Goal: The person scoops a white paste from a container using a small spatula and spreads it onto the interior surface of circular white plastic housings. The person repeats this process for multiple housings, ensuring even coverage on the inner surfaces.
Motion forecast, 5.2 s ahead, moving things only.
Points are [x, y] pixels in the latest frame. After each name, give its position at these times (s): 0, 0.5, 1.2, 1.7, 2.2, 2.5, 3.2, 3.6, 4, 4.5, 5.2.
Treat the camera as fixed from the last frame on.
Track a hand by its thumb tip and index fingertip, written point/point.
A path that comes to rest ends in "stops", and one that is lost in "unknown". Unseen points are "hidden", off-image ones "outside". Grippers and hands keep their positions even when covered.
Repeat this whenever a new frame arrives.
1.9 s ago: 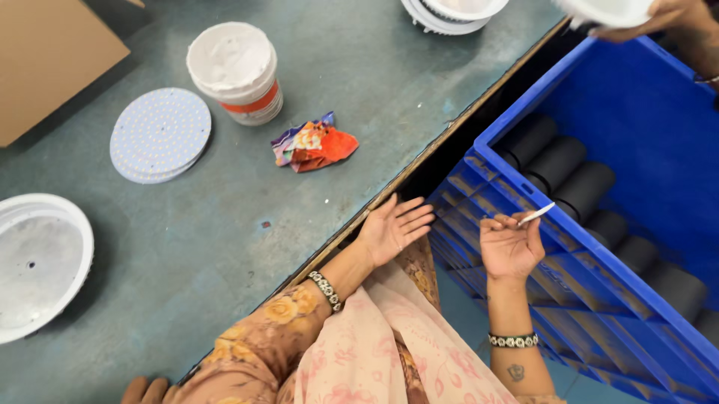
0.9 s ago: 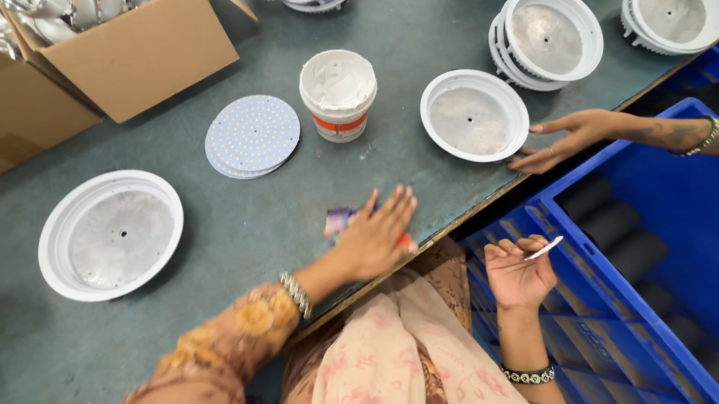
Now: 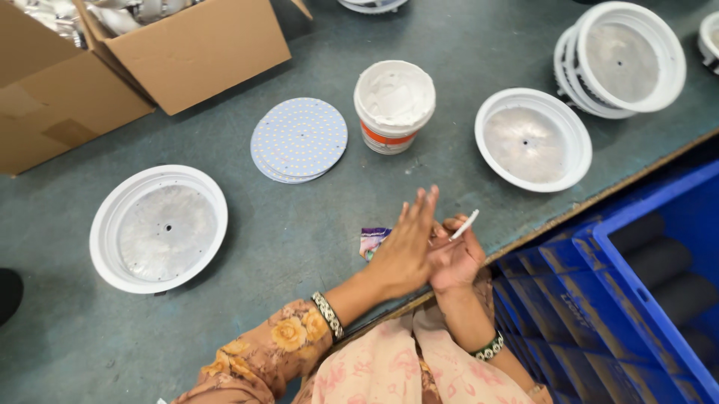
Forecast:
small metal spatula: [464, 226] [452, 233] [484, 210] [444, 134] [394, 95] [412, 64] [405, 179] [359, 201] [355, 244] [376, 204] [351, 216]
round white plastic housing: [161, 229] [161, 229] [325, 231] [382, 212] [385, 209] [385, 210] [384, 210] [381, 206] [379, 212] stops
left hand: [446, 253]/[428, 193] [269, 235]/[206, 196] [319, 294]/[339, 275] [351, 204]/[341, 177] [341, 194]/[336, 184] [340, 195]/[337, 185] [342, 191]/[341, 181] [335, 188]/[336, 180] stops
right hand: [469, 227]/[463, 221] [455, 233]/[451, 229] [490, 209]/[486, 199] [461, 133]/[464, 121] [395, 95]/[394, 85] [415, 63]/[412, 57] [395, 184]/[384, 172] [374, 225]/[355, 212] [383, 247]/[359, 241] [390, 218]/[373, 206] [373, 225]/[352, 214]

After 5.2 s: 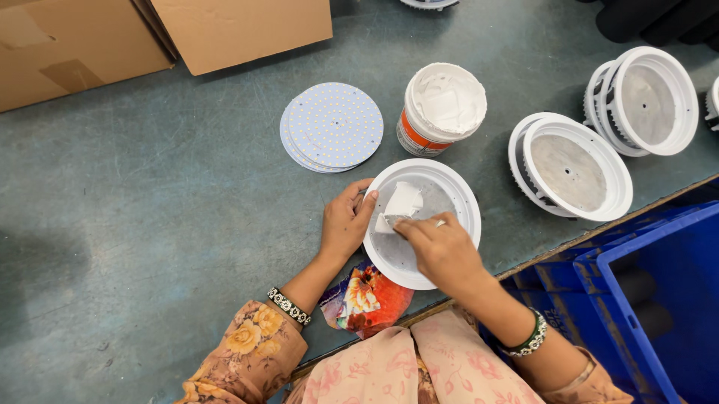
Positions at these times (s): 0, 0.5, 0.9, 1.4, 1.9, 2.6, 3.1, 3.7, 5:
small metal spatula: [397, 222] [420, 179] [384, 198] [382, 222] [405, 254] [407, 197] [394, 253] [436, 201] [445, 250]
right hand: [419, 234]/[399, 220] [422, 182]/[427, 182] [396, 206]/[388, 196] [398, 239]/[382, 225] [428, 271]/[409, 267] [430, 204]/[410, 196] [424, 265]/[397, 253] [462, 212]/[440, 204] [466, 266]/[449, 252]

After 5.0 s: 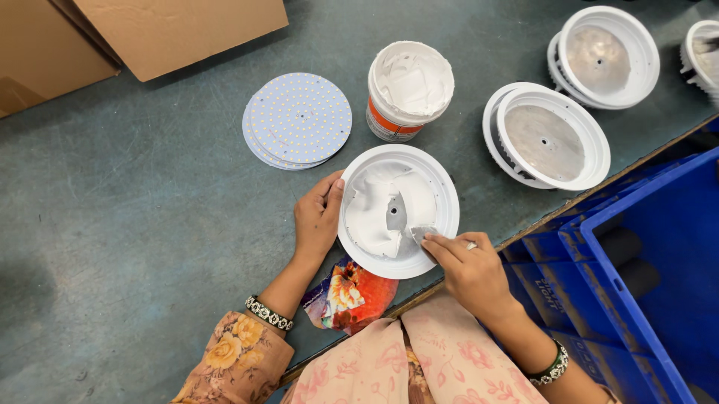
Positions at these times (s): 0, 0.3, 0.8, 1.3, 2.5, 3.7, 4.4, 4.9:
small metal spatula: [424, 237] [407, 183] [383, 213] [408, 220] [389, 192] [373, 215] [398, 271] [399, 262]
right hand: [446, 251]/[428, 238] [432, 191]/[410, 181] [404, 228]/[382, 215] [434, 229]/[409, 221] [412, 200]/[389, 188] [392, 230]/[371, 218] [419, 283]/[399, 273] [415, 284]/[396, 265]

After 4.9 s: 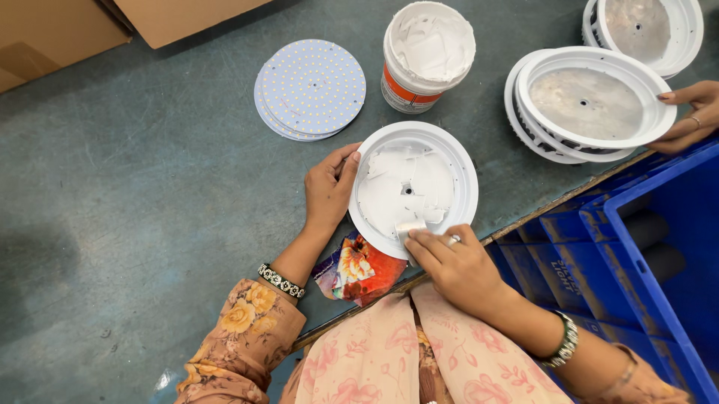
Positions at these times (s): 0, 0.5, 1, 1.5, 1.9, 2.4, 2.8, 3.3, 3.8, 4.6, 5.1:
small metal spatula: [411, 232] [424, 233] [499, 36] outside [488, 8] [471, 17] [469, 17] [504, 1] [486, 154] [454, 204] [444, 213]
left hand: [356, 155]/[359, 146] [357, 153]/[360, 145] [361, 163]/[356, 160] [370, 159]/[372, 154] [370, 158]/[372, 153] [370, 159]/[372, 154] stops
right hand: [428, 255]/[409, 235] [448, 245]/[427, 229] [509, 38]/[503, 24] outside [488, 12]/[497, 10] [473, 10]/[473, 15] [482, 18]/[480, 7] outside [500, 164]/[498, 150] [475, 228]/[457, 210] [462, 232]/[442, 214]

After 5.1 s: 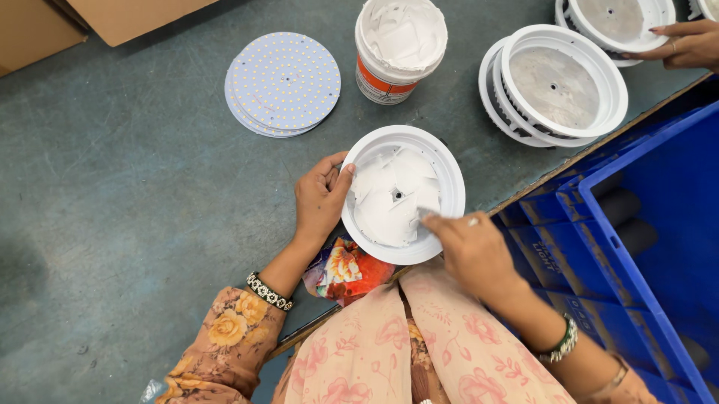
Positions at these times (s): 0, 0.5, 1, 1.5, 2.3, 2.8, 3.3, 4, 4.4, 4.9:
small metal spatula: [427, 217] [428, 179] [406, 210] [404, 204] [353, 156] [364, 137] [359, 142] [394, 214] [356, 151] [386, 179]
round white plastic housing: [401, 195] [388, 176] [377, 171] [373, 178] [361, 183] [353, 184] [345, 190] [351, 194] [354, 194] [364, 189]
left hand: [352, 168]/[349, 157] [339, 162]/[336, 152] [338, 161]/[333, 151] [338, 162]/[334, 152] [336, 160]/[334, 149] [335, 160]/[332, 148] stops
right hand: [445, 235]/[425, 218] [443, 188]/[430, 175] [421, 224]/[408, 210] [420, 216]/[407, 205] [372, 171]/[356, 163] [379, 145]/[365, 137] [372, 146]/[357, 140] [423, 212]/[393, 216] [380, 155]/[358, 153] [413, 184]/[391, 179]

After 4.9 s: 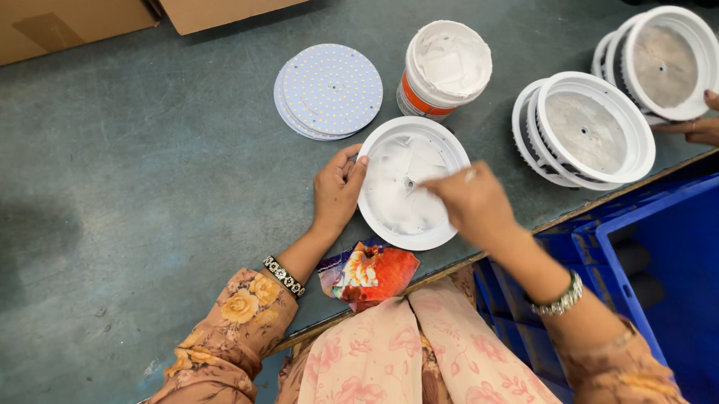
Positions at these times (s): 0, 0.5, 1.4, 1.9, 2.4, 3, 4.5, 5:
small metal spatula: [417, 186] [420, 164] [510, 142] [496, 181] [489, 173] [507, 163] [411, 196] [417, 213]
round white plastic housing: [412, 183] [411, 180] [426, 186] [460, 201] stops
round LED board disc: [333, 89] [333, 89] [333, 89] [332, 78] [232, 93] [410, 174] [386, 175] [392, 156]
left hand: [365, 159]/[364, 150] [364, 158]/[362, 147] [359, 150]/[349, 137] [384, 117]/[353, 53] [210, 106]/[218, 88] [345, 150]/[404, 141] [360, 182]/[393, 161] [364, 161]/[400, 143]
right hand: [441, 194]/[421, 187] [439, 165]/[425, 159] [525, 145]/[520, 136] [511, 185]/[511, 182] [503, 177]/[504, 171] [524, 163]/[521, 152] [436, 216]/[426, 198] [444, 237]/[434, 216]

